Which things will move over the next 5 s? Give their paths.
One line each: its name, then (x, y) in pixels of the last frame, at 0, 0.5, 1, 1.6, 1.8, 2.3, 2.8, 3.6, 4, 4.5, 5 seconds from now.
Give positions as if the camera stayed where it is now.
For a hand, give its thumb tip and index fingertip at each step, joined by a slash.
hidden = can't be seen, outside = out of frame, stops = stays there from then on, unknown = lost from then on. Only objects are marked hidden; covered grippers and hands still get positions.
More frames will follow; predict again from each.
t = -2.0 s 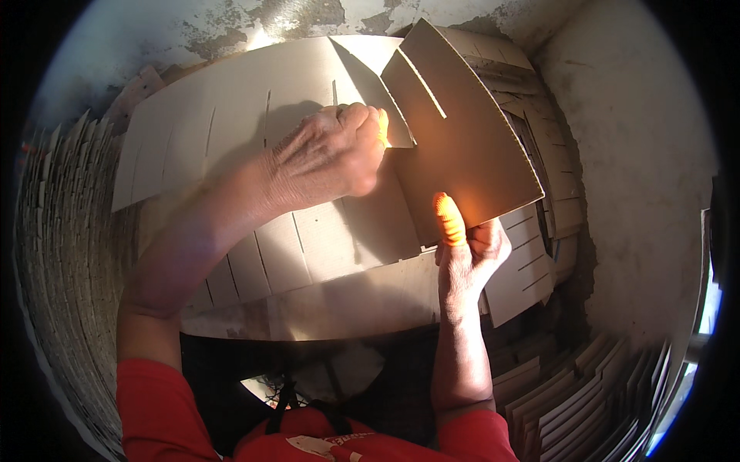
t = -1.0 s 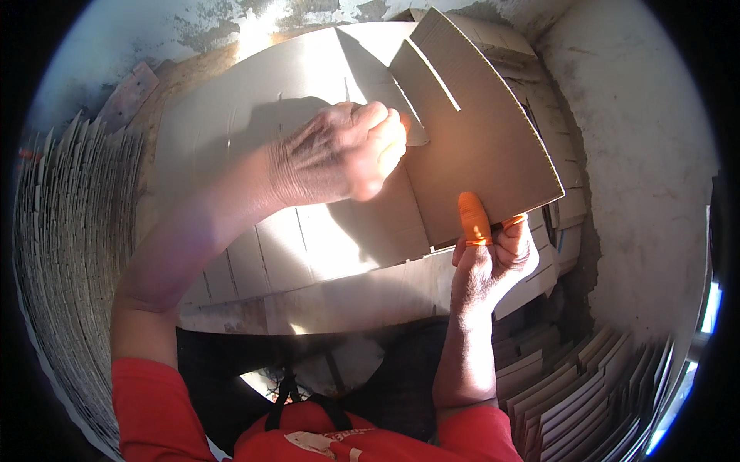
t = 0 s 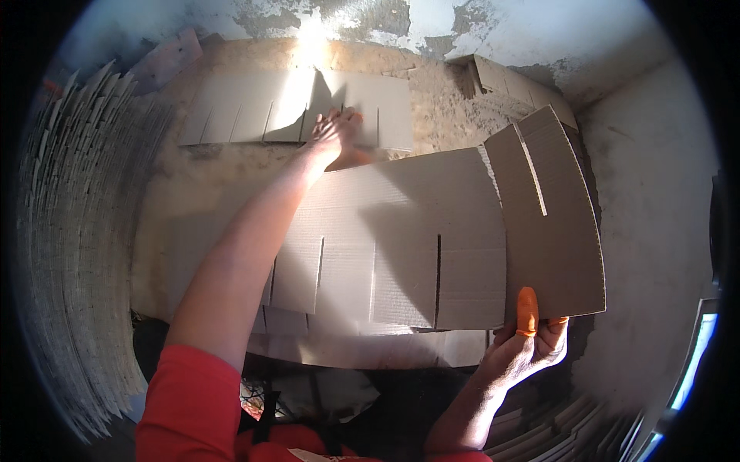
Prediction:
cardboard divider grid: (445, 248) (442, 250) (442, 250) (423, 243) (419, 234) (417, 275) (395, 308) (378, 360) (364, 357) (381, 289) (329, 285)
long slotted cardboard strip: (347, 237) (338, 242) (343, 234) (358, 240) (359, 242) (361, 315) (311, 385) outside hidden hidden hidden
long slotted cardboard strip: (289, 106) (275, 108) (285, 107) (353, 53) (368, 39) (435, 135) (320, 189) (208, 299) (197, 366) (343, 252) (278, 263)
left hand: (364, 150)/(360, 114) (350, 114)/(346, 120) (322, 87)/(327, 83) (401, 68)/(416, 63) (423, 76)/(435, 73) (469, 201)/(483, 205) (446, 245)/(462, 245) (441, 300)/(479, 288) (475, 348)/(467, 357) (306, 402)/(284, 276) (172, 342)/(161, 295)
right hand: (535, 297)/(540, 295) (531, 298)/(536, 301) (525, 301)/(534, 297) (507, 299)/(517, 295) (503, 299)/(515, 296) (500, 297)/(567, 277) (503, 343)/(587, 334) (505, 419)/(615, 437) (507, 381)/(610, 364) (524, 217)/(517, 160) (425, 206)/(419, 145)

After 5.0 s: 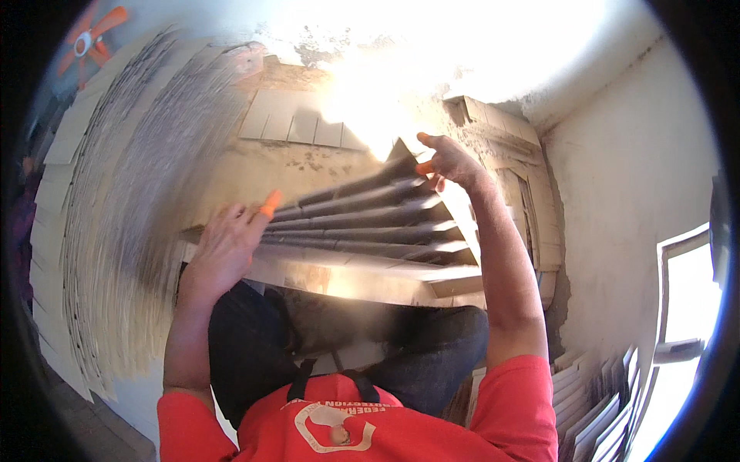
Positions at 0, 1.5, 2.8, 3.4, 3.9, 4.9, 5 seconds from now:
cardboard divider grid: (364, 225) (375, 214) (382, 220) (357, 208) (341, 219) (319, 221) (307, 221)
long slotted cardboard strip: (347, 188) (349, 151) hidden hidden hidden hidden hidden
short slotted cardboard sheet: (511, 256) (511, 256) (504, 252) (565, 233) (513, 230) (480, 213) (474, 212)
left hand: (251, 245)/(267, 196) (278, 159)/(284, 134) (312, 254)/(327, 224) (381, 273)/(389, 256) (397, 272)/(400, 263) (405, 240)/(401, 224) (388, 196)/(389, 183)
right hand: (426, 169)/(421, 139) (459, 179)/(451, 160) (481, 309)/(493, 285) (590, 256)/(619, 217) (551, 251)/(571, 198) (521, 259)/(539, 201) (519, 262)/(536, 204)

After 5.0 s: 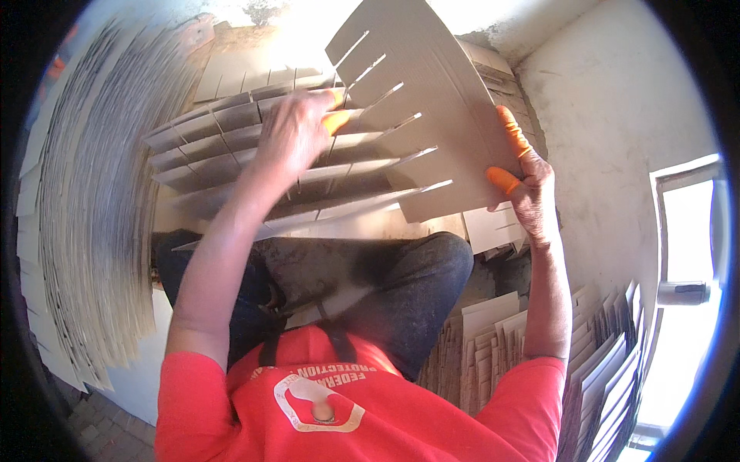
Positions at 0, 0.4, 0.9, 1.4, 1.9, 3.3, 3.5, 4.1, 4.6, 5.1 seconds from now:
cardboard divider grid: (254, 156) (287, 161) (288, 151) (314, 145) (362, 160) (259, 159) (257, 159) (251, 160) (314, 151) (278, 156)
short slotted cardboard sheet: (422, 110) (413, 115) (393, 119) (377, 129) (385, 143) hidden hidden hidden hidden hidden
short slotted cardboard sheet: (491, 225) (491, 225) (491, 225) (491, 225) (478, 184) (387, 123) (373, 128) (334, 141) (342, 148) hidden
left hand: (336, 118)/(335, 104) (312, 117)/(319, 118) (291, 77)/(299, 76) (298, 75)/(308, 64) (262, 137)/(279, 99) (320, 218)/(321, 202) (319, 216)/(321, 203) (322, 208)/(321, 200) (321, 213)/(322, 174) (284, 234)/(280, 217)
right hand: (491, 174)/(502, 108) (486, 175)/(493, 111) (460, 180)/(455, 118) (422, 188)/(410, 150) (464, 244)/(471, 215) (469, 157)/(473, 76) (452, 166)/(448, 86) (392, 180)/(372, 114) (474, 160)/(484, 125) (456, 234)/(462, 212)

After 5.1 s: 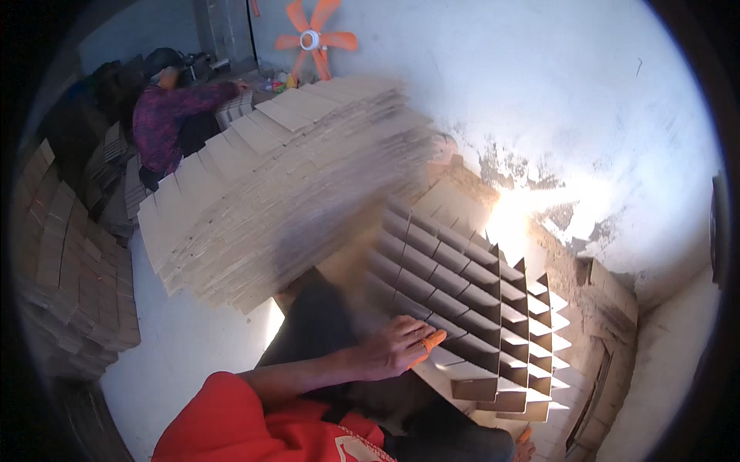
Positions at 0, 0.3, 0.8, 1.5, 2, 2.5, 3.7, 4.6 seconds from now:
cardboard divider grid: (462, 306) (464, 304) (453, 298) (435, 290) stops
short slotted cardboard sheet: hidden hidden hidden (556, 297) (519, 310) (519, 308) (503, 310) (478, 298)
left hand: (425, 354)/(433, 343) (429, 351)/(443, 329) (414, 346)/(422, 324) (425, 346)/(431, 342) (426, 348)/(431, 341) (431, 349)/(431, 342) (435, 346)/(436, 339) (440, 350)/(441, 345)
right hand: (509, 439)/(527, 424) (518, 441)/(538, 422) (534, 450)/(552, 439) (596, 371)/(635, 312) (548, 360)/(581, 295) (556, 358)/(585, 289) (531, 363)/(562, 297) (493, 358)/(501, 300)

